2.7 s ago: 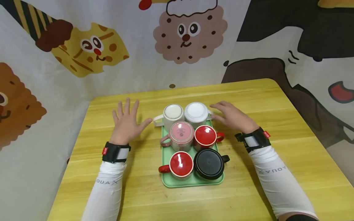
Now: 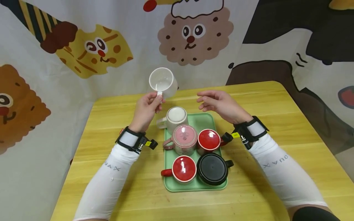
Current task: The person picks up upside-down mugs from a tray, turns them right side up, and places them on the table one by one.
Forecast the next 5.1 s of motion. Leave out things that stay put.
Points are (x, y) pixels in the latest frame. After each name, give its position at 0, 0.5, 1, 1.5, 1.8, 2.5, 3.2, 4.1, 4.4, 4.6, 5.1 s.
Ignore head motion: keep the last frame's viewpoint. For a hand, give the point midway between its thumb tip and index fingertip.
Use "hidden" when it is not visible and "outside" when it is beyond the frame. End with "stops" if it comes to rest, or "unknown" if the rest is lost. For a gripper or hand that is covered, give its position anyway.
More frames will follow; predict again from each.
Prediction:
short white mug: (164, 83) (144, 91) (143, 97) stops
tall red mug: (209, 142) (209, 142) (209, 142) (209, 142) (209, 142) (209, 142) (209, 141) (210, 104) (202, 90) (196, 85) (189, 88)
left hand: (164, 96) (141, 98) (139, 102) (139, 103) (139, 103) (135, 103) (154, 117) (170, 116) (184, 116) (193, 114) (193, 110)
right hand: (202, 97) (217, 100) (223, 106) (225, 108) (225, 116) (225, 140) (222, 143) (228, 114) (219, 103) (213, 102) (202, 104)

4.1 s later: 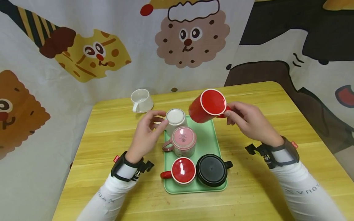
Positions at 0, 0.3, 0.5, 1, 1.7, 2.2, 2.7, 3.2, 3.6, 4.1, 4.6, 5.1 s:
tall red mug: (207, 106) (199, 92) (193, 87) (186, 90) (173, 81) (158, 82) (162, 93) (161, 96) (161, 98) (161, 98) (161, 98) (162, 102)
left hand: (168, 118) (182, 118) (191, 115) (191, 111) (175, 104) (160, 99) (160, 105) (159, 107) (159, 107) (159, 108) (160, 108) (151, 107)
right hand: (226, 115) (217, 105) (210, 103) (199, 105) (205, 102) (221, 104) (224, 111) (223, 124) (225, 128) (224, 129) (223, 129) (224, 136)

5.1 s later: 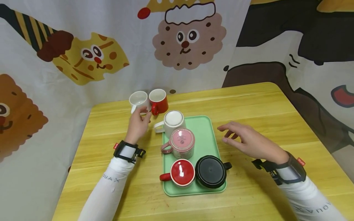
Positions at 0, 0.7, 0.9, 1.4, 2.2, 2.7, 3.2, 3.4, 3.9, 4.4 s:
black mug: (211, 172) (211, 172) (211, 172) (211, 172) (211, 127) (183, 104) (180, 89) (181, 86) (169, 79) (178, 91)
left hand: (150, 109) (147, 131) (149, 139) (150, 143) (158, 135) (181, 122) (186, 114) (182, 110) (167, 94) (174, 102)
right hand: (222, 136) (226, 167) (226, 169) (227, 170) (235, 135) (204, 115) (194, 106) (187, 107) (206, 106) (217, 110)

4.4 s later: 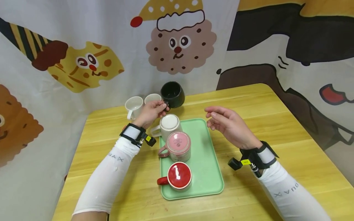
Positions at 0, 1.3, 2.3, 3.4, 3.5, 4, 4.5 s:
black mug: (173, 95) (173, 103) (169, 104) stops
tall ribbed white mug: (170, 125) (170, 125) (170, 125) (169, 123) (169, 120) (174, 104) (181, 96)
left hand: (168, 105) (169, 111) (156, 118) (158, 129) (157, 127) (161, 116) (169, 115)
right hand: (210, 112) (212, 117) (210, 122) (209, 137) (209, 136) (202, 129) (187, 122)

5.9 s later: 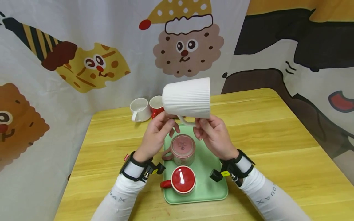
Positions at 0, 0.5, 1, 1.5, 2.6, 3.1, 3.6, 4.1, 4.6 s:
tall ribbed white mug: (187, 98) (202, 91) (219, 85) (217, 87) (201, 98) (200, 100) (203, 99) stops
left hand: (179, 118) (160, 115) (147, 115) (145, 117) (144, 125) (145, 127) (150, 129) (159, 137) (171, 152)
right hand: (201, 122) (215, 113) (227, 108) (227, 106) (212, 107) (210, 108) (220, 103) (221, 118) (217, 137)

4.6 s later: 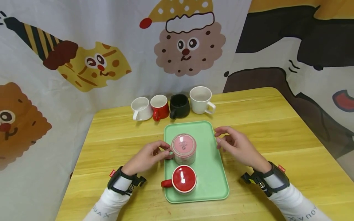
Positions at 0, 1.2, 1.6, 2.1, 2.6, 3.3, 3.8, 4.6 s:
pink patterned mug: (184, 149) (176, 125) (178, 109) (181, 105) (178, 106) (185, 105) (197, 98) (234, 85)
left hand: (172, 152) (167, 139) (170, 126) (170, 122) (174, 121) (180, 122) (169, 122) (151, 126)
right hand: (218, 136) (213, 138) (201, 128) (186, 126) (190, 126) (199, 127) (214, 121) (245, 97)

